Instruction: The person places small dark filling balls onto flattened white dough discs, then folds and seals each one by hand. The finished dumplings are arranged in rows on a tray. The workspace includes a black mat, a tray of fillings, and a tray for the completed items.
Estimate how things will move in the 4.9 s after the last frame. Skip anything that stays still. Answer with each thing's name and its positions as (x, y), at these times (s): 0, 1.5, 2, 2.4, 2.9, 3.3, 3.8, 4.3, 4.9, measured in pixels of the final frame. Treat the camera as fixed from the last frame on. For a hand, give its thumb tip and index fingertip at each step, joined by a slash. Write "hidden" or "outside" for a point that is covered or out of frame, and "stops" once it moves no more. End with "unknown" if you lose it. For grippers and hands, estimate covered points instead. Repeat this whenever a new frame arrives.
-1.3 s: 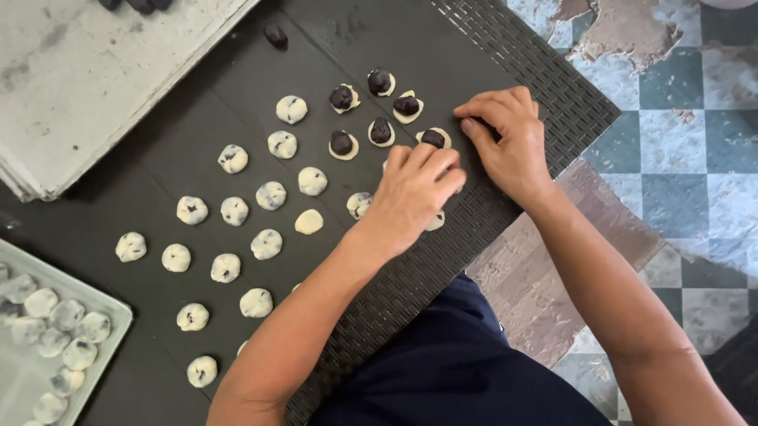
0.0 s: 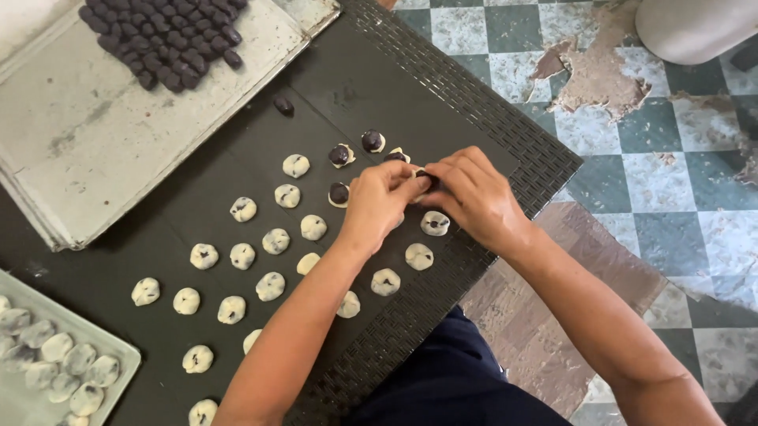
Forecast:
white dough dumpling with dark filling: (424, 180) (436, 191) stops
white dough dumpling with dark filling: (397, 157) (397, 157) (397, 157) (397, 157) (395, 165) (397, 171) (413, 145) (422, 156) (419, 154)
left hand: (428, 181)/(425, 179) (431, 201)/(431, 187) (430, 198)/(427, 192) (403, 189)/(410, 172) (399, 174)/(389, 159) (389, 166)/(385, 168) (420, 145)/(423, 149) (424, 146)/(426, 150) (415, 159)/(409, 151)
right hand: (418, 197)/(423, 166) (428, 205)/(435, 183) (444, 196)/(440, 190) (422, 160)/(417, 140) (394, 157)/(401, 153) (397, 176)/(396, 158) (412, 147)/(415, 134) (421, 153)/(424, 148) (421, 159)/(429, 154)

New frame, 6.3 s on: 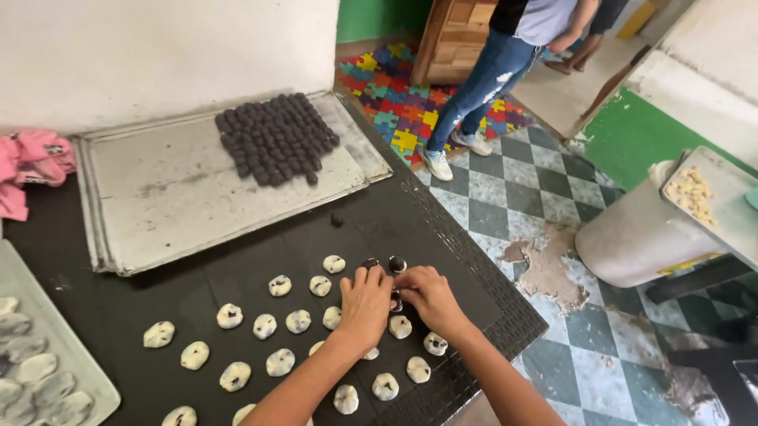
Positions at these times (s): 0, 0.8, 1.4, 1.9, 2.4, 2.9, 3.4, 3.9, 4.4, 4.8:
white dough dumpling with dark filling: (396, 298) (395, 299) (422, 287) (439, 275) (423, 276) (423, 276) (406, 286) stops
white dough dumpling with dark filling: (362, 295) (362, 295) (362, 295) (362, 295) (362, 295) (362, 295) (362, 295) (367, 297) (367, 304) (377, 295)
left hand: (395, 302)/(388, 287) (389, 313)/(388, 296) (421, 282)/(419, 283) (421, 284)/(423, 285) (407, 299)/(403, 277) (406, 290)/(408, 293) (360, 279)/(362, 267) (367, 299)/(362, 292) (364, 308)/(359, 297) (379, 288)/(379, 293)
right hand: (398, 292)/(396, 284) (389, 307)/(394, 300) (415, 292)/(419, 284) (419, 292)/(426, 287) (417, 301)/(420, 283) (412, 294)/(417, 289) (389, 248)/(390, 245) (365, 290)/(365, 283) (363, 309)/(366, 297) (369, 305)/(377, 282)

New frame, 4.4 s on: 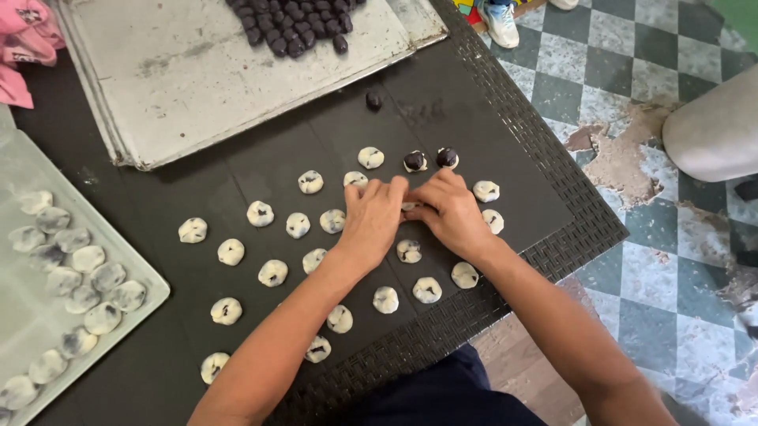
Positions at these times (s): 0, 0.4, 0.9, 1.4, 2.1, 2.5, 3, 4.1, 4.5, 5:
white dough dumpling with dark filling: (410, 206) (423, 199) (424, 195) (419, 204) stops
white dough dumpling with dark filling: (415, 161) (415, 161) (415, 161) (415, 161) (415, 161) (417, 161) (420, 160) (423, 158) (430, 155) (423, 164)
left hand: (406, 211)/(400, 200) (425, 191)/(425, 196) (416, 185)/(419, 182) (409, 201)/(421, 167) (407, 206)/(409, 205) (360, 191)/(357, 171) (419, 166)/(420, 153) (420, 161)/(426, 159) (426, 153)/(431, 145) (421, 158)/(430, 149)
right hand: (405, 214)/(409, 200) (412, 212)/(423, 185) (434, 203)/(430, 183) (411, 195)/(422, 199) (412, 205)/(420, 201) (369, 178)/(369, 126) (429, 151)/(427, 146) (416, 170)/(425, 144) (437, 152)/(432, 146) (417, 176)/(431, 150)

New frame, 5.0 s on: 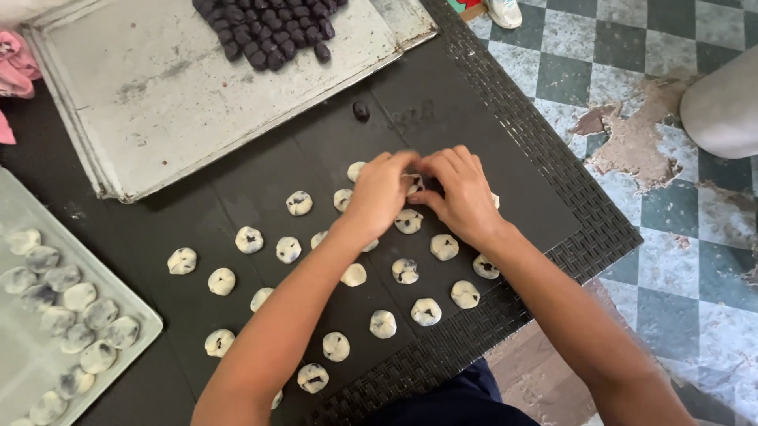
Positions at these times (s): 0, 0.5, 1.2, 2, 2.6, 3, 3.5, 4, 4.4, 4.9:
white dough dumpling with dark filling: (438, 168) (438, 168) (438, 168) (447, 162) (454, 158) (458, 166) (478, 162) (489, 169) (486, 162) (476, 169)
left hand: (412, 176)/(421, 166) (408, 189)/(393, 176) (410, 190)/(400, 177) (382, 157)/(385, 136) (454, 170)/(459, 142) (463, 178)/(452, 164) (480, 156)/(482, 154) (481, 164)/(483, 161) (472, 179)/(499, 122) (475, 176)/(471, 174)
right hand: (407, 199)/(420, 170) (421, 198)/(423, 175) (413, 191)/(418, 186) (415, 119)/(411, 94) (453, 159)/(459, 159) (459, 175)/(462, 163) (472, 175)/(481, 153) (507, 181)/(507, 165) (483, 170)/(492, 168) (476, 174)/(485, 163)

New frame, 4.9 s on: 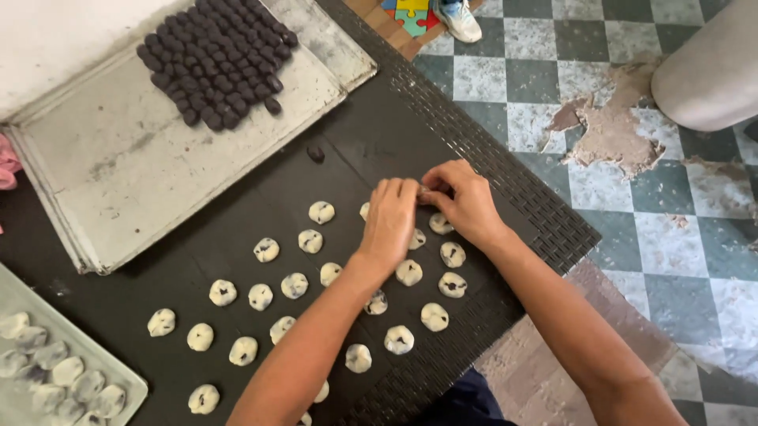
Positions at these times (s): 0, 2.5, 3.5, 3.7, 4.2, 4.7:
pale rectangular baking tray: (47, 364) (47, 364) (47, 364) (47, 364) (47, 364) outside
right hand: (420, 197)/(426, 186) (417, 185)/(416, 160) outside outside outside (61, 387)/(88, 395)

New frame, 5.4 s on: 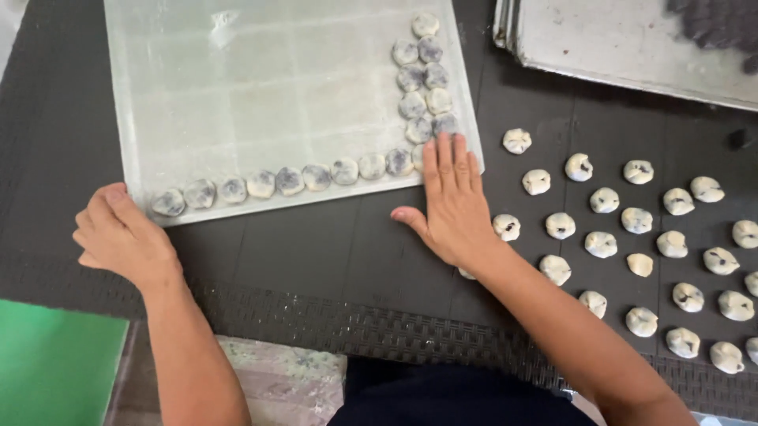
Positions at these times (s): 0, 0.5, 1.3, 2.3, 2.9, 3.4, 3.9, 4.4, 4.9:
white dough dumpling with dark filling: (516, 141) (516, 141) (516, 141) (514, 143) (463, 91) (388, 16) (400, 20) stops
left hand: (108, 196)/(121, 189) (107, 194)/(119, 187) (109, 193)/(118, 188) (115, 196)/(120, 185) (135, 195)/(123, 187) stops
right hand: (394, 212)/(428, 143) (388, 212)/(419, 141) (378, 136)/(401, 69) (519, 150)/(525, 138) (455, 102)/(469, 87) (388, 8)/(380, 1) outside (426, 13)/(417, 2) (411, 28)/(399, 7)

